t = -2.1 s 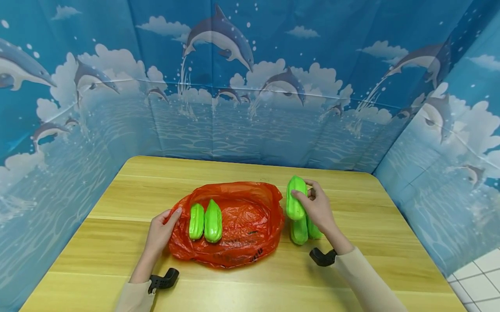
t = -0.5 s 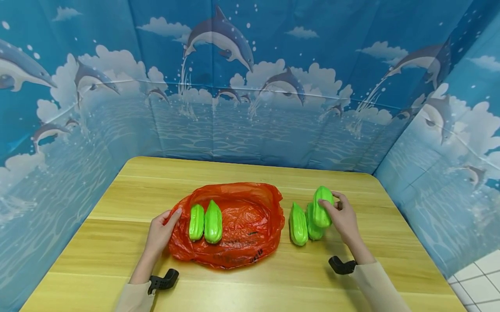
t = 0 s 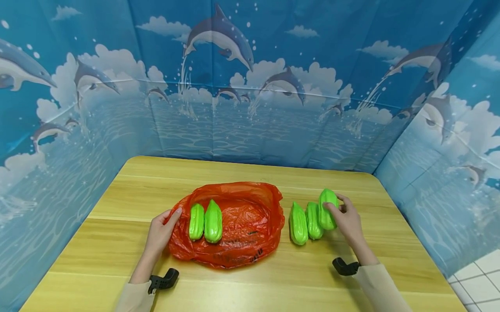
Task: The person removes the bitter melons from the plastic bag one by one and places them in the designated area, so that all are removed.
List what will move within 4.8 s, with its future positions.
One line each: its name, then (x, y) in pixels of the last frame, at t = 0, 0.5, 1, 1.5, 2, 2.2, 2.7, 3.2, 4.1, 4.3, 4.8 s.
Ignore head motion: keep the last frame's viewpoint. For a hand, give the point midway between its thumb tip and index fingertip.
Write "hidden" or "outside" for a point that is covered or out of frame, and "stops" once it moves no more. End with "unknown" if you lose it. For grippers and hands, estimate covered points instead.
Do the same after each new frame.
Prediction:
green bitter melon: (328, 210) (330, 213) (330, 215) (331, 217) stops
right hand: (338, 198) (339, 200) (338, 201) (341, 206) (342, 208) (342, 210) (341, 211) stops

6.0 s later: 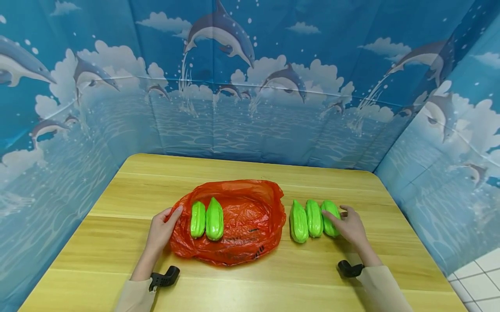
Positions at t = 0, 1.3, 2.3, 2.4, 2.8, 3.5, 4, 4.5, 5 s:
right hand: (341, 209) (339, 194) (318, 187) (316, 187) (303, 186) (283, 188) (275, 187) (262, 185) (253, 185)

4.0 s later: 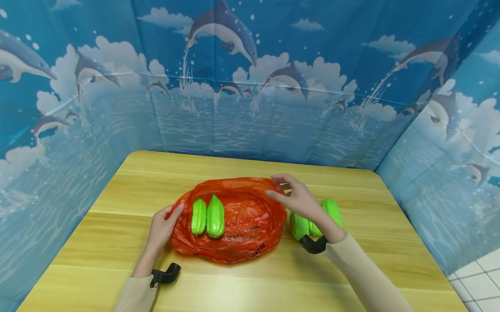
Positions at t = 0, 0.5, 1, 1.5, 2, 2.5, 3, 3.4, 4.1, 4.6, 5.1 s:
right hand: (276, 186) (263, 184) (255, 184) (244, 187) (236, 191) (231, 194) (231, 201) (229, 203) (226, 204) stops

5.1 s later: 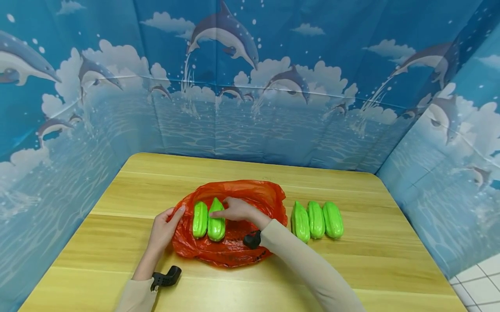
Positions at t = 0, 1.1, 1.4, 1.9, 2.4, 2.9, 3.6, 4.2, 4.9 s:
green bitter melon: (216, 220) (217, 220) (217, 219) (219, 218) (221, 217) (221, 217) (222, 216) (221, 212) (222, 210)

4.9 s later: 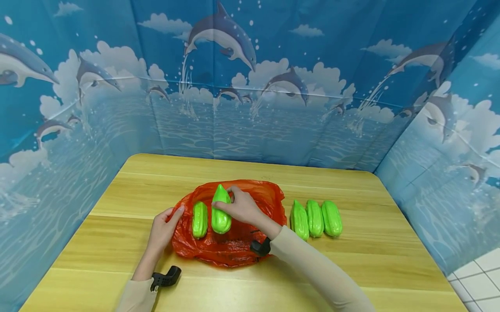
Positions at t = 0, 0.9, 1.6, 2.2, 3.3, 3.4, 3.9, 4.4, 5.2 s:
green bitter melon: (221, 211) (224, 209) (235, 207) (247, 202) (259, 200) (261, 200) (268, 198) (276, 196) (289, 194)
right hand: (227, 199) (229, 197) (241, 193) (253, 188) (267, 188) unknown

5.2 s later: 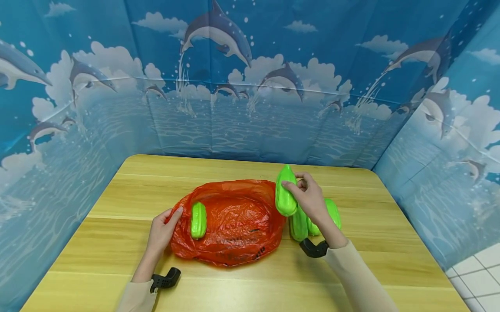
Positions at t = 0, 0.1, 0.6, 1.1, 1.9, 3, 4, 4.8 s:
green bitter melon: (286, 192) (287, 192) (296, 191) (304, 189) (322, 189) (340, 195) (351, 200) (349, 206)
right hand: (295, 179) (296, 179) (305, 178) (314, 177) (334, 177) (353, 184) (363, 189) (359, 196)

